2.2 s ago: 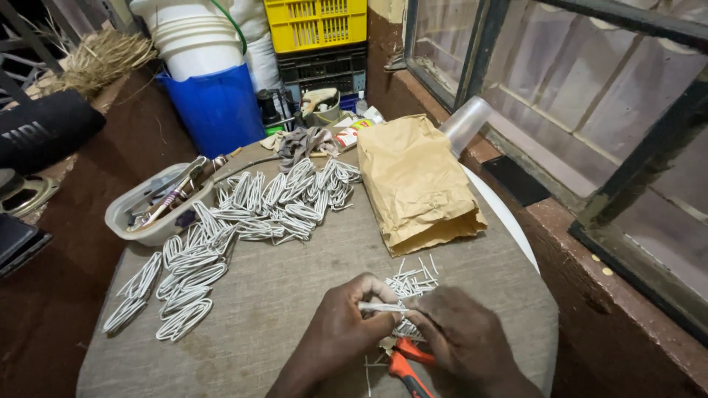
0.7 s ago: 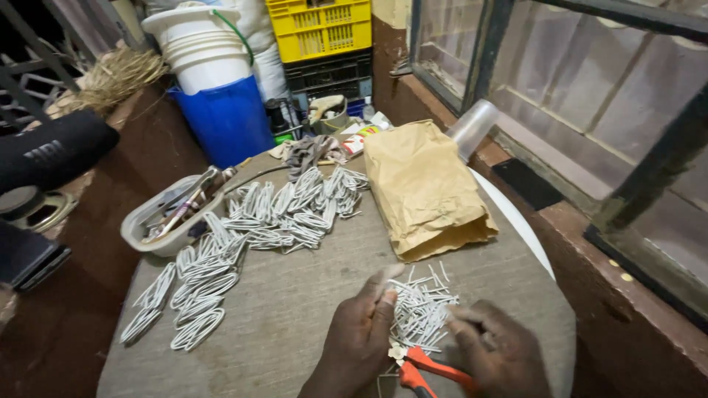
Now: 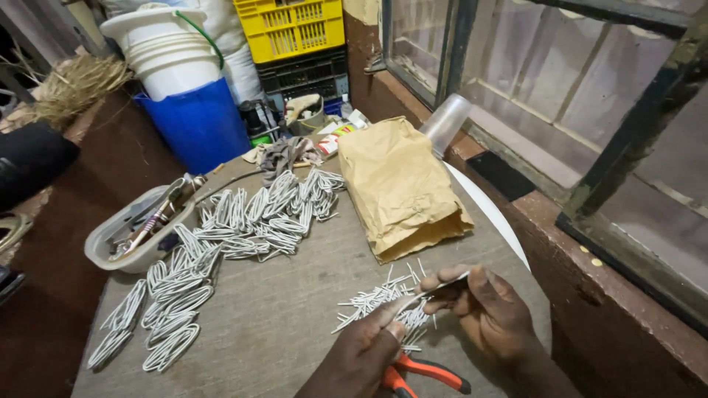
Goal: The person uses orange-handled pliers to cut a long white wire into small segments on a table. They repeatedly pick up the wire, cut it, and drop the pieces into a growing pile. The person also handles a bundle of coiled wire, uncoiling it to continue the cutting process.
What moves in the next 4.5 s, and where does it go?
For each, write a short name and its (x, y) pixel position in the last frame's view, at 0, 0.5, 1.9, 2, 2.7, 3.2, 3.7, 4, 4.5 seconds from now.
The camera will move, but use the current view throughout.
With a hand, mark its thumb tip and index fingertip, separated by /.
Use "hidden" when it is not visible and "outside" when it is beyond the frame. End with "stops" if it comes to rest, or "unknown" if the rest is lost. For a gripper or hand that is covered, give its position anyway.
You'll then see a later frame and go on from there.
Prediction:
orange-handled cutting pliers: (409, 373) (409, 373) (409, 373) (409, 373) (409, 373) (409, 373) (409, 373) (409, 373) (393, 371)
long white wire: (426, 294) (410, 319) (370, 302) (369, 303) (395, 313) (407, 319) (403, 321) (394, 315) (310, 329)
left hand: (402, 323)/(426, 295) (408, 339)/(432, 334) (366, 306)/(366, 281) (365, 306)/(364, 284) (366, 297)/(386, 309) (384, 329)/(402, 340) (385, 333)/(377, 356) (372, 325)/(358, 352) (349, 307)/(356, 300)
right hand: (477, 271)/(446, 278) (470, 262)/(445, 284) (396, 330)/(387, 349) (399, 330)/(387, 349) (419, 316)/(419, 345) (434, 309)/(462, 320) (426, 306)/(472, 311) (415, 297)/(456, 304) (407, 362)/(435, 352)

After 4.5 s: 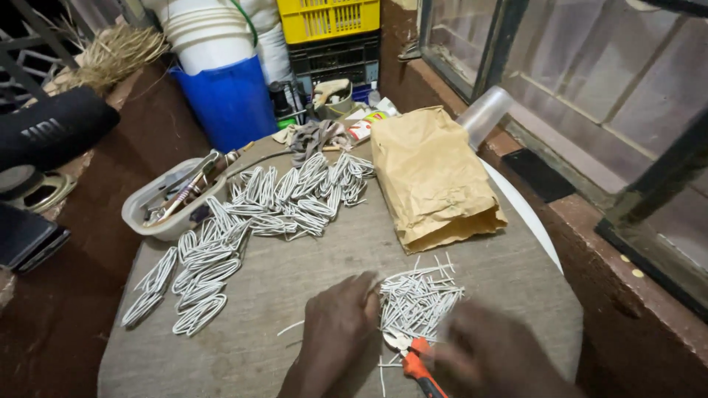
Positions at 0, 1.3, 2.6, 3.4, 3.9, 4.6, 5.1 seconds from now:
orange-handled cutting pliers: (416, 362) (469, 327) (492, 327) (470, 329) (439, 322) (449, 323) (453, 323)
long white wire: (332, 312) (334, 327) (336, 334) (337, 334) (332, 338) (331, 331) (361, 325)
left hand: (373, 294)/(379, 288) (403, 298)/(401, 290) (405, 301)/(400, 301) (407, 301)/(402, 308) (411, 306)/(404, 310) (417, 318)/(415, 304) (420, 311)/(422, 297)
right hand: (426, 354)/(456, 347) (457, 335)/(483, 363) (506, 327)/(512, 311) (465, 356)/(472, 358) (440, 344)/(443, 342) (436, 341)/(435, 318) (436, 333)/(425, 337)

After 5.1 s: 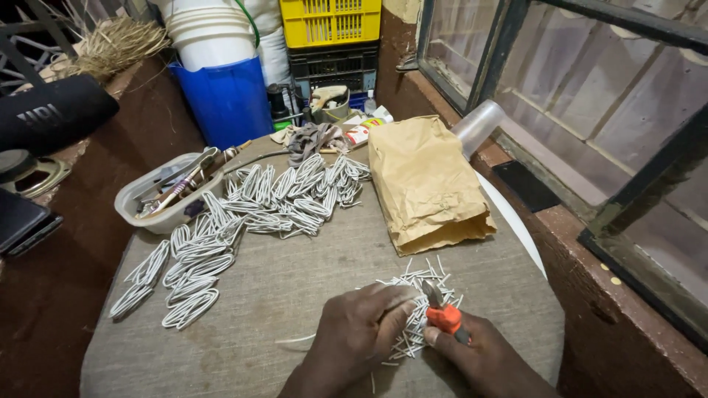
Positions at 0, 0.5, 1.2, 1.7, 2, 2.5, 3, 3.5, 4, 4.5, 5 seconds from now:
orange-handled cutting pliers: (444, 316) (448, 319) (433, 310) (456, 307) (452, 313) (447, 324) (436, 320) (437, 310) (446, 324) (436, 335) (423, 332)
long white wire: (354, 318) (360, 309) (394, 295) (411, 297) (410, 298) (398, 297) (400, 298) (400, 299) (409, 300) (391, 287) (394, 283)
left hand: (411, 306)/(414, 293) (396, 292)/(398, 287) (403, 297)/(410, 300) (408, 306)/(407, 313) (406, 306)/(417, 298) (401, 300)/(413, 309) (407, 305)/(392, 329) (402, 305)/(404, 305) (406, 306)/(416, 314) (389, 301)/(403, 302) (384, 299)/(405, 299)
right hand: (425, 330)/(414, 334) (445, 338)/(434, 306) (417, 327)/(419, 300) (434, 316)/(436, 311) (430, 328)/(443, 346) (433, 344)/(427, 334) (420, 340)/(419, 301) (418, 319)/(417, 298) (437, 336)/(429, 361) (433, 365)/(402, 340) (431, 364)/(405, 351)

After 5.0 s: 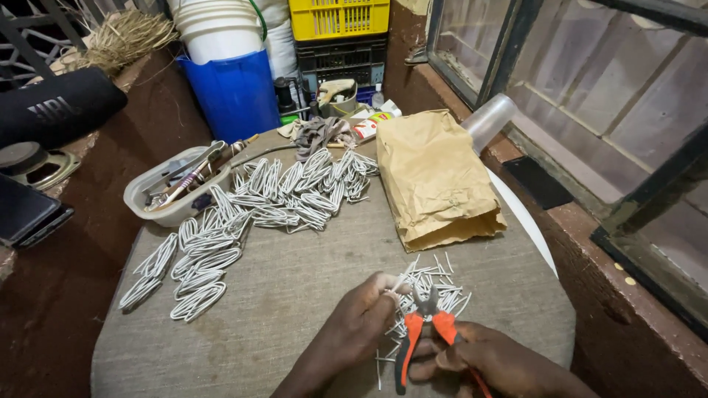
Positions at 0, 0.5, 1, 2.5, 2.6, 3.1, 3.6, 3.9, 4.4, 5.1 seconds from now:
orange-handled cutting pliers: (430, 329) (418, 340) (418, 345) (449, 322) (451, 322) (457, 313) (456, 328) (446, 325) (454, 314) (449, 317)
long white wire: (402, 280) (389, 284) (394, 304) (409, 295) (412, 298) (417, 301) (397, 298) (403, 303) (409, 294) (400, 289)
left hand: (392, 295)/(412, 295) (408, 303)/(415, 306) (428, 319)/(419, 339) (412, 303)/(411, 305) (414, 305)/(408, 310) (415, 303)/(416, 318) (403, 303)/(404, 315) (410, 307)/(408, 315) (407, 302)/(403, 310) (391, 302)/(415, 296)
right hand: (438, 361)/(412, 348) (432, 368)/(408, 378) (418, 378)/(388, 381) (438, 349)/(466, 279) (442, 345)/(435, 308) (436, 333)/(446, 358) (471, 361)/(436, 316) (442, 351)/(429, 314) (437, 332)/(441, 323) (440, 342)/(428, 325)

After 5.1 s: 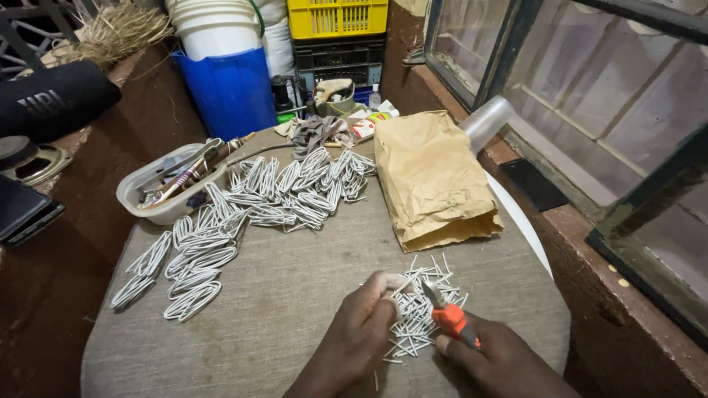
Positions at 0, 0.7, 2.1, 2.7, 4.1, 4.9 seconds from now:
orange-handled cutting pliers: (448, 317) (443, 317) (447, 331) (444, 345) (499, 313) (499, 278)
long white wire: (400, 289) (405, 297) (402, 295) (421, 309) hidden hidden
coiled white wire bundle: (193, 301) (193, 301) (193, 301) (193, 301) (193, 301) (403, 345)
left hand: (392, 301)/(415, 295) (411, 300)/(411, 310) (406, 301)/(410, 296) (417, 330)/(431, 293) (237, 283)/(223, 265) (354, 338)/(351, 340)
right hand: (439, 342)/(427, 325) (435, 342)/(425, 305) (440, 361)/(423, 368) (473, 390)/(427, 373) (490, 300)/(457, 325) (491, 290)/(515, 304)

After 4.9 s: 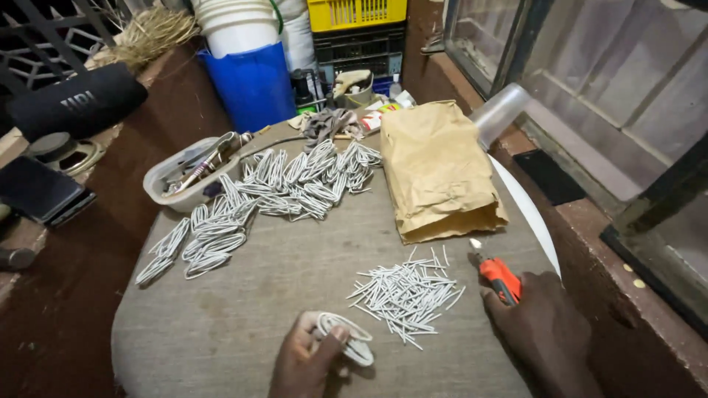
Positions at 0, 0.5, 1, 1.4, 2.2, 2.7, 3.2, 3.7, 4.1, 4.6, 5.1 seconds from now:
coiled white wire bundle: (345, 337) (357, 323) (352, 332) (378, 354) (407, 354) (374, 355) (380, 360) (357, 382) (348, 388) outside outside
left hand: (344, 329)/(342, 331) (363, 334)/(360, 333) (380, 363)/(369, 351) (392, 387)/(397, 327) (399, 379)/(392, 364) (370, 356)/(382, 353) (374, 359)/(382, 359) (355, 350)/(369, 367) (365, 348)/(375, 375) (355, 345)/(362, 369) (359, 357)/(372, 385)
right hand: (486, 289)/(514, 304) (441, 324)/(443, 312) (388, 349)/(388, 362) (397, 374)/(386, 371) (414, 377)/(422, 381) (391, 384)/(402, 389) (395, 388)/(402, 392) (417, 380)/outside (402, 383)/outside (449, 353)/(390, 389) (491, 336)/(395, 348)

